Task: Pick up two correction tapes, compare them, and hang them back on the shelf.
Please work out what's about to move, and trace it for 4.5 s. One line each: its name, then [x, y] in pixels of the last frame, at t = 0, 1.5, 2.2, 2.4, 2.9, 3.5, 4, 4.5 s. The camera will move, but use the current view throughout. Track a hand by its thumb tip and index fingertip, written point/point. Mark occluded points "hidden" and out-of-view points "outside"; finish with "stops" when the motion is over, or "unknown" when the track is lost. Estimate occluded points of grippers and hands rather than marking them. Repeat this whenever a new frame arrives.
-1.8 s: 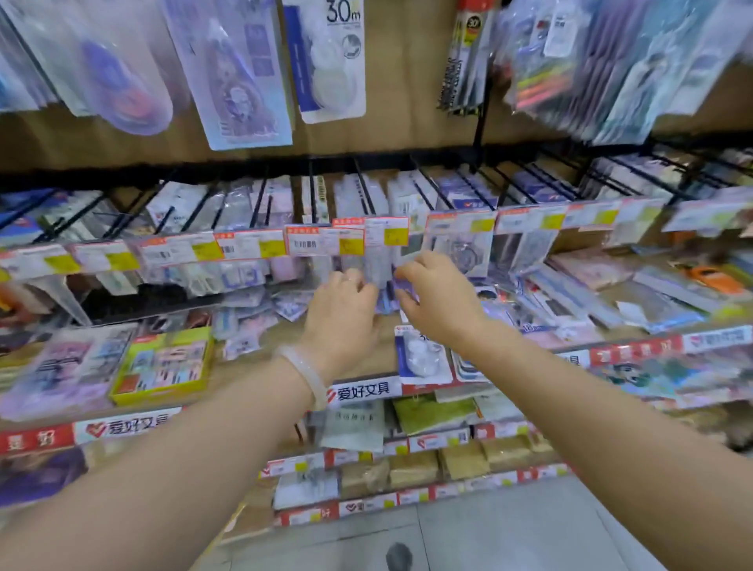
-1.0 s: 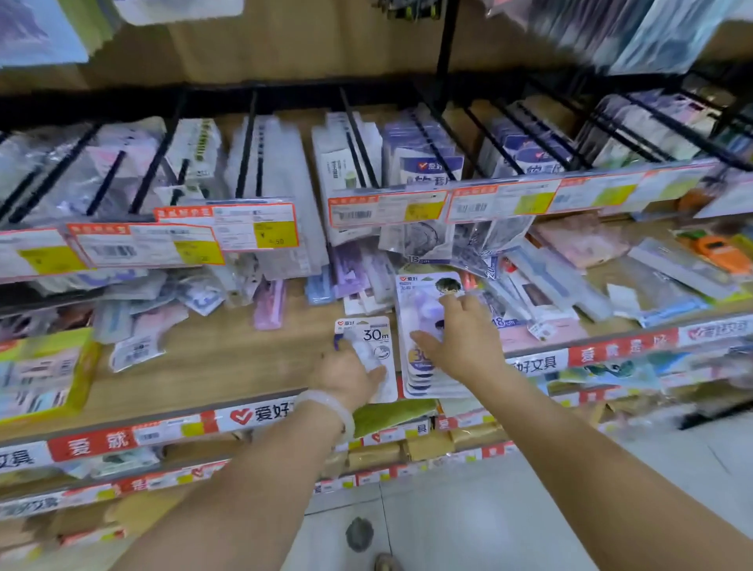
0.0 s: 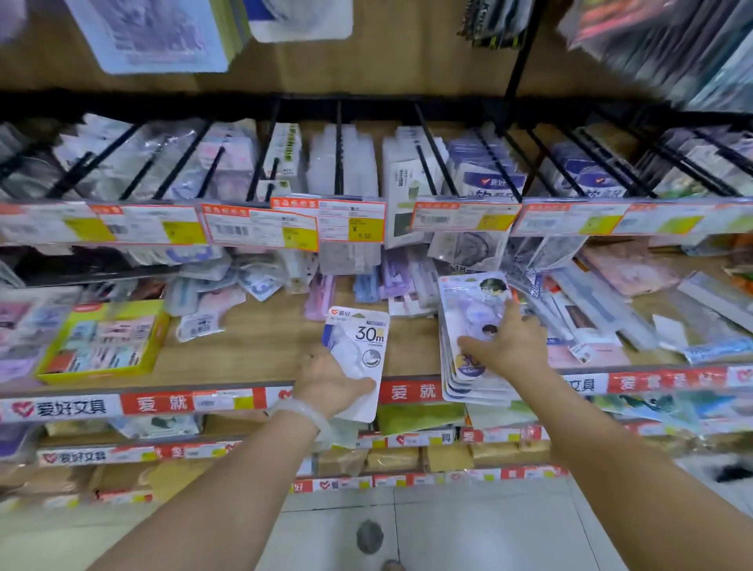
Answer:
white 30m correction tape pack: [354, 361] [260, 239] outside outside outside outside stops
purple cartoon correction tape pack: [476, 326] [429, 271] [477, 73] [471, 72] [455, 61] [457, 44] outside outside
left hand: [372, 374]/[330, 351] [274, 311]/[132, 199] outside outside outside [403, 68]/[410, 55] outside outside
right hand: [457, 338]/[507, 304] [375, 342]/[480, 239] [432, 134]/[523, 25] [432, 123]/[516, 18] [419, 117]/[495, 14] [391, 93]/outside [407, 41]/outside [433, 8]/outside

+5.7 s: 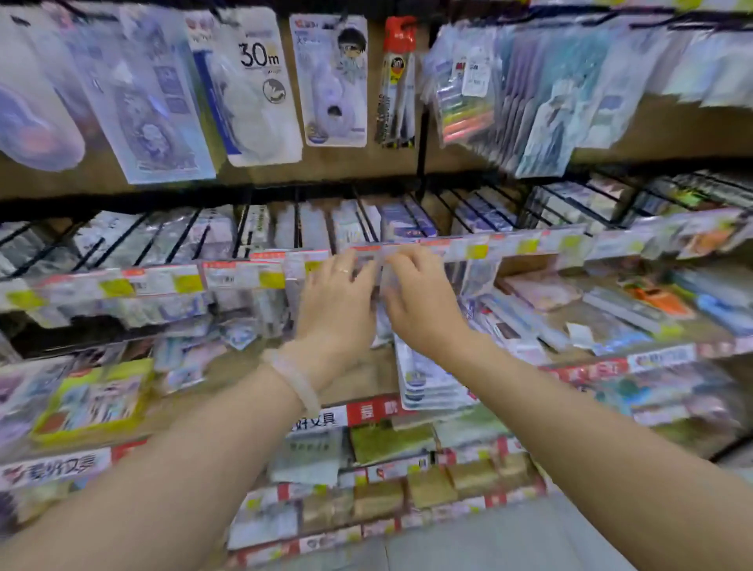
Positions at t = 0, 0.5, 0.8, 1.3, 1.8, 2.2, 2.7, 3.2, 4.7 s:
purple cartoon correction tape pack: [426, 365] [426, 365] [426, 365] [425, 350] [401, 350] [352, 358] [350, 351] [352, 371] [266, 161]
blue cartoon correction tape pack: hidden hidden hidden hidden [441, 353] [426, 357] [423, 345] [430, 376] [348, 110]
left hand: [368, 304]/[370, 263] [363, 373]/[367, 344] [383, 372]/[380, 359] [455, 341]/[404, 347] [418, 345]/[372, 346] [375, 357]/[335, 366] [370, 355]/[321, 355] [376, 394]/[320, 379] [306, 173]/[209, 155]
right hand: [393, 299]/[388, 276] [415, 370]/[423, 342] [422, 365]/[439, 339] [449, 338]/[459, 330] [445, 344]/[450, 337] [405, 369]/[438, 348] [408, 368]/[446, 329] [406, 412]/[458, 364] [320, 152]/[384, 92]

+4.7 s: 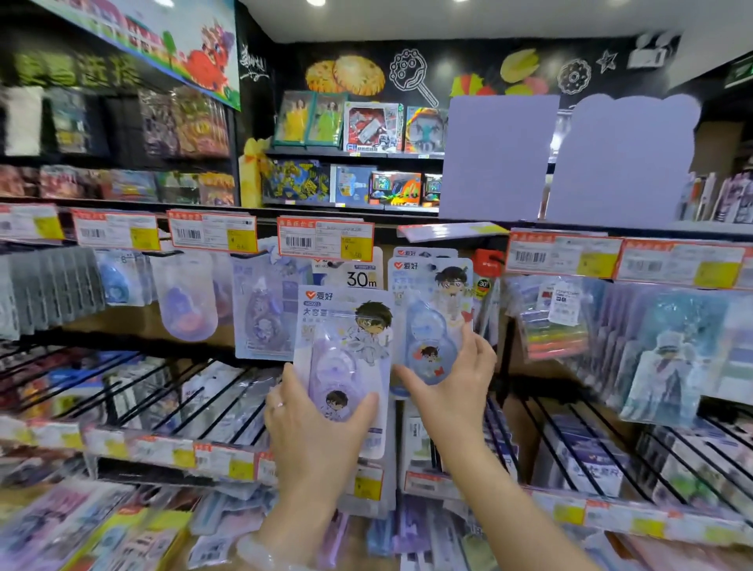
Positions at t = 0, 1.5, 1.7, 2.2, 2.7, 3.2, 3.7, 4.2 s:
purple cartoon correction tape pack: [342, 370] [426, 338] [425, 321] [423, 304] stops
blue cartoon correction tape pack: [429, 326] [430, 253] [430, 253] hidden hidden hidden hidden hidden
left hand: [374, 392]/[296, 360] [442, 365]/[381, 321] [432, 348]/[380, 311] [419, 342]/[376, 297] [415, 448]/[416, 404] outside outside outside
right hand: [394, 365]/[465, 318] [451, 332]/[465, 310] [449, 319]/[457, 307] [443, 342]/[452, 322] [446, 458]/[444, 420] outside outside outside

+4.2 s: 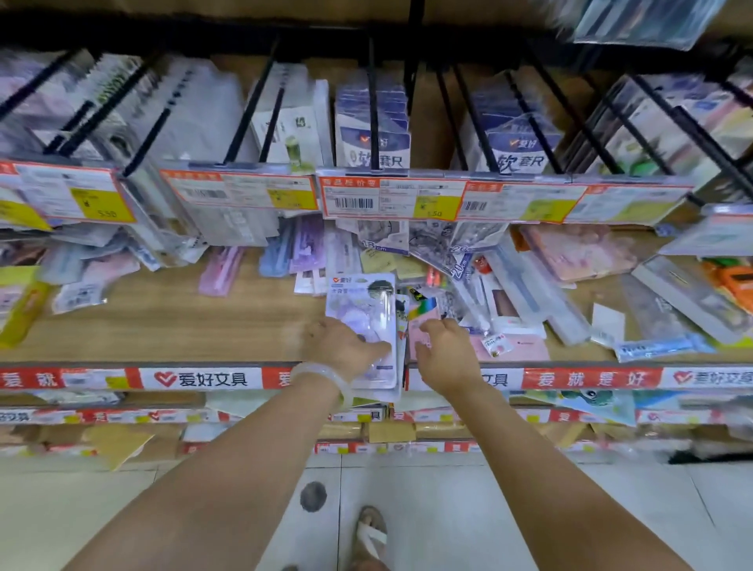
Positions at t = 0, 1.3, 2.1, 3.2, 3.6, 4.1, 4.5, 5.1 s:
purple cartoon correction tape pack: [361, 331] [220, 355] outside outside outside outside outside outside
blue cartoon correction tape pack: [398, 359] [338, 343] [154, 283] hidden outside hidden hidden hidden
left hand: [386, 345]/[340, 336] [255, 379]/[193, 347] [61, 327]/outside outside outside outside outside outside
right hand: [421, 341]/[422, 324] [320, 368]/[372, 343] [188, 320]/[290, 269] outside outside outside outside outside

